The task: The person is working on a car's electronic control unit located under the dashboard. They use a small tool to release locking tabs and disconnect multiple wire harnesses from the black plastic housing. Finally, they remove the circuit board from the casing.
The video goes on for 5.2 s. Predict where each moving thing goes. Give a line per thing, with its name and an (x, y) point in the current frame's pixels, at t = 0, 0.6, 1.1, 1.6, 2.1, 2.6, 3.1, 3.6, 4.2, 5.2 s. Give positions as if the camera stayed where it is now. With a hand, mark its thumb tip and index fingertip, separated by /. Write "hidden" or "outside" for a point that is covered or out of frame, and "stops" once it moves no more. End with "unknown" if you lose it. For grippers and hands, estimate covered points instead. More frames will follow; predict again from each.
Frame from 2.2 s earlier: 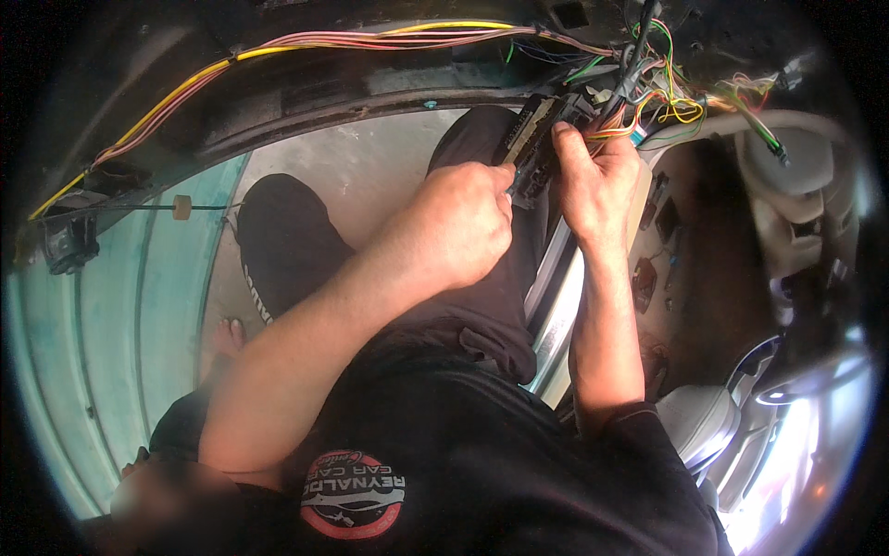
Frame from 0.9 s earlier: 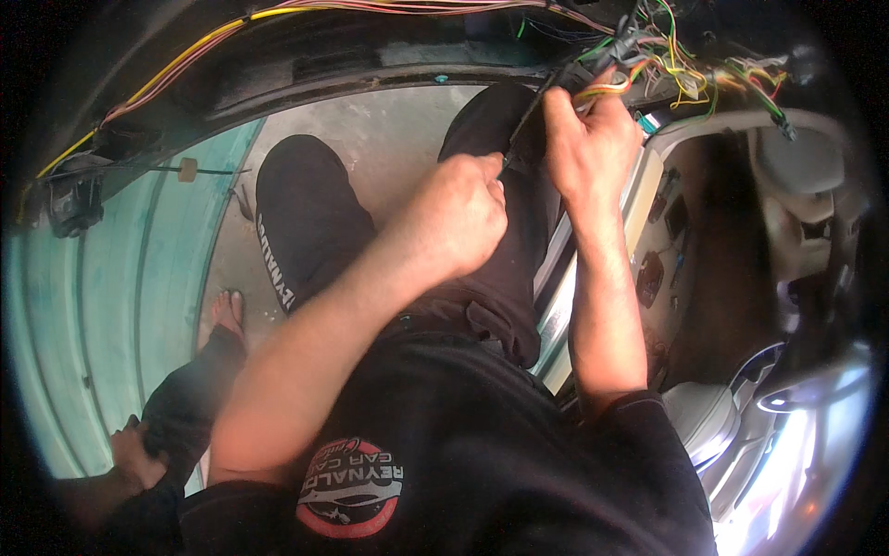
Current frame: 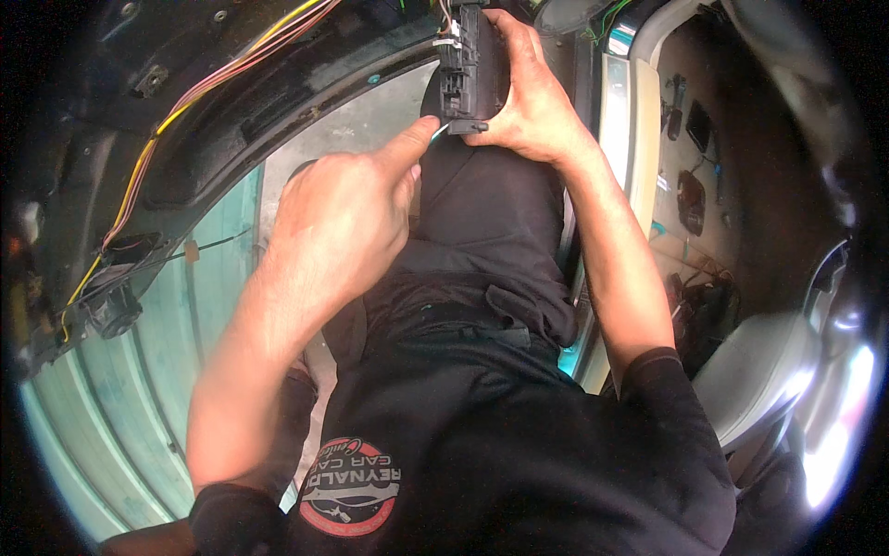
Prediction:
black plastic control unit casing: (469, 72) (474, 75) (476, 77) (478, 74) (476, 76) (477, 80) (468, 81) (475, 89) (472, 85) (478, 81)
small teal screwdriver: (436, 133) (448, 125) (461, 126) (470, 124) (465, 129) (460, 134) (439, 144) (420, 154) (451, 134) (422, 127)
left hand: (400, 172)/(421, 125) (398, 157)/(431, 118) (414, 142)/(441, 114) (422, 154)/(434, 113) (431, 171)/(430, 133) (412, 184)/(437, 128) (422, 174)/(429, 133) (410, 176)/(430, 133) (411, 166)/(420, 138) (408, 141)/(403, 146)
right hand: (465, 125)/(490, 8) (459, 118)/(487, 5) (454, 114)/(480, 10) (460, 109)/(480, 11) (457, 107)/(479, 11) (459, 114)/(487, 17) (452, 108)/(486, 12) (451, 111)/(494, 18) (448, 110)/(488, 21) (443, 117)/(504, 19)

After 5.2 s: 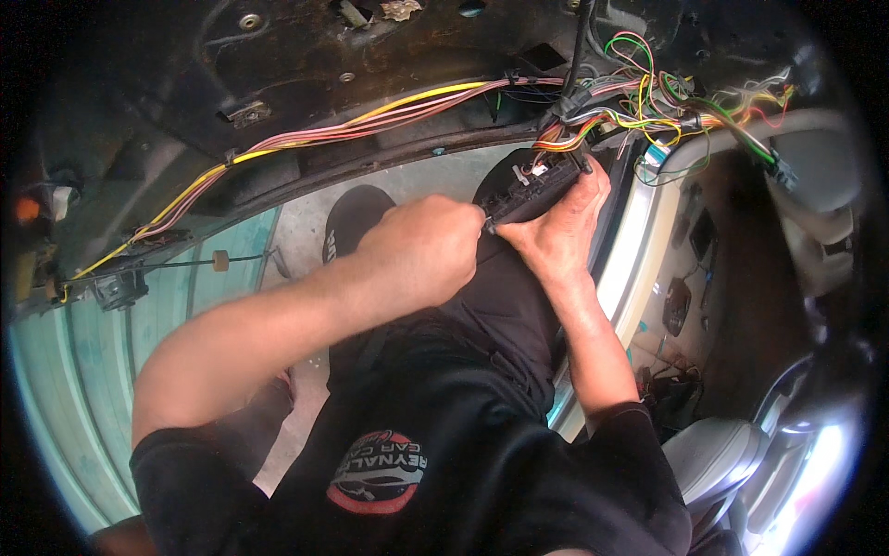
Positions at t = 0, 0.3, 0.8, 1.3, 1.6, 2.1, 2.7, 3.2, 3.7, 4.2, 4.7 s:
black plastic control unit casing: (536, 195) (540, 198) (544, 201) (545, 201) (545, 199) (545, 202) (539, 211) (533, 254) (561, 236) (669, 274) (696, 283)
green circuit board with black connector: hidden hidden hidden hidden hidden hidden hidden (496, 177) (496, 177) (496, 177) (517, 198)
small teal screwdriver: (484, 231) (477, 228) (496, 224) (497, 227) (504, 219) (500, 216) (496, 229) (484, 261) (423, 241) (466, 235) hidden
left hand: (466, 236)/(458, 234) (455, 247)/(443, 242) (474, 241)/(463, 237) (485, 238)/(472, 242) (484, 237)/(474, 233) (480, 239)/(470, 226) (475, 250)/(467, 235) (465, 268)/(464, 236) (433, 250)/(428, 237) (473, 205)/(458, 181) (485, 171)/(528, 182)
right hand: (494, 210)/(578, 151) (495, 215)/(583, 158) (491, 216)/(584, 166) (500, 210)/(586, 165) (498, 209)/(591, 169) (487, 214)/(590, 179) (490, 228)/(592, 191) (495, 265)/(573, 235) (511, 260)/(612, 222) (613, 275)/(707, 264) (676, 264)/(707, 288)

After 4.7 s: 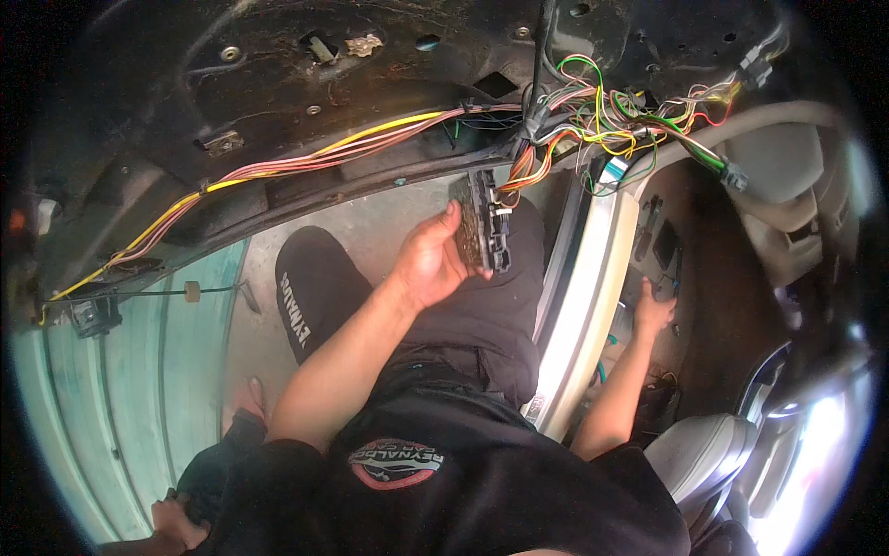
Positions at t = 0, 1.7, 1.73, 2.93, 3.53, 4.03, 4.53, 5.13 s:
green circuit board with black connector: (481, 222) (467, 286) (467, 286) (438, 259) (433, 254) (435, 239) (457, 253) (452, 268)
small teal screwdriver: hidden (406, 310) (405, 310) (382, 317) (379, 317) hidden hidden (399, 315)
left hand: (448, 197)/(491, 207) (397, 242)/(411, 223) (398, 242)/(413, 223) (397, 328)/(405, 313) (401, 336)/(410, 322) (395, 334)/(372, 326) (403, 328)/(390, 330) (407, 328)/(402, 328)
right hand: (643, 277)/(675, 298) (499, 218)/(525, 251) (500, 218)/(526, 251) (508, 196)/(518, 233) (516, 203)/(506, 213) (504, 192)/(464, 175) (501, 213)/(453, 182) (553, 217)/(461, 172)

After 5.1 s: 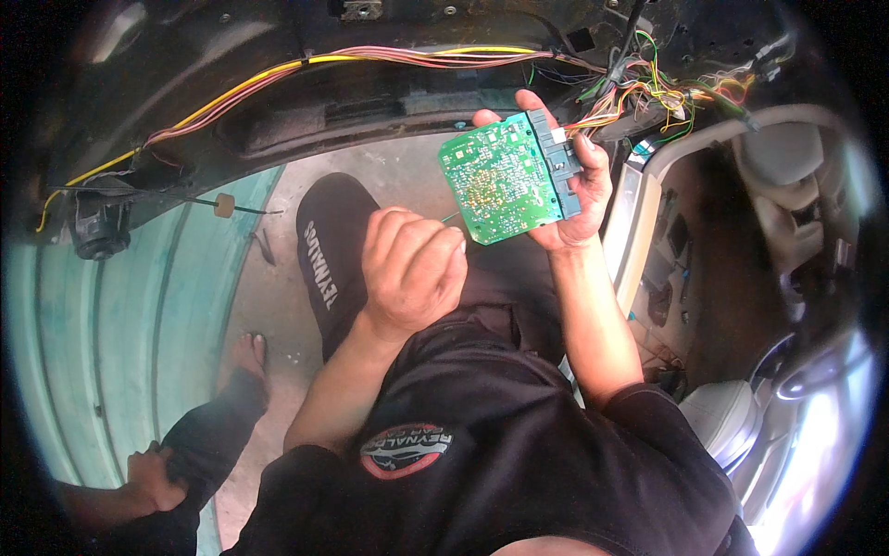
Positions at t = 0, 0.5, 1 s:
green circuit board with black connector: (503, 178) (501, 166) (475, 176)
small teal screwdriver: (449, 220) (443, 200) hidden
left hand: (453, 239)/(454, 228) (468, 225)/(448, 165) (443, 214)/(426, 196)
right hand: (596, 132)/(517, 91) (578, 126)/(507, 91) (546, 128)/(512, 97)

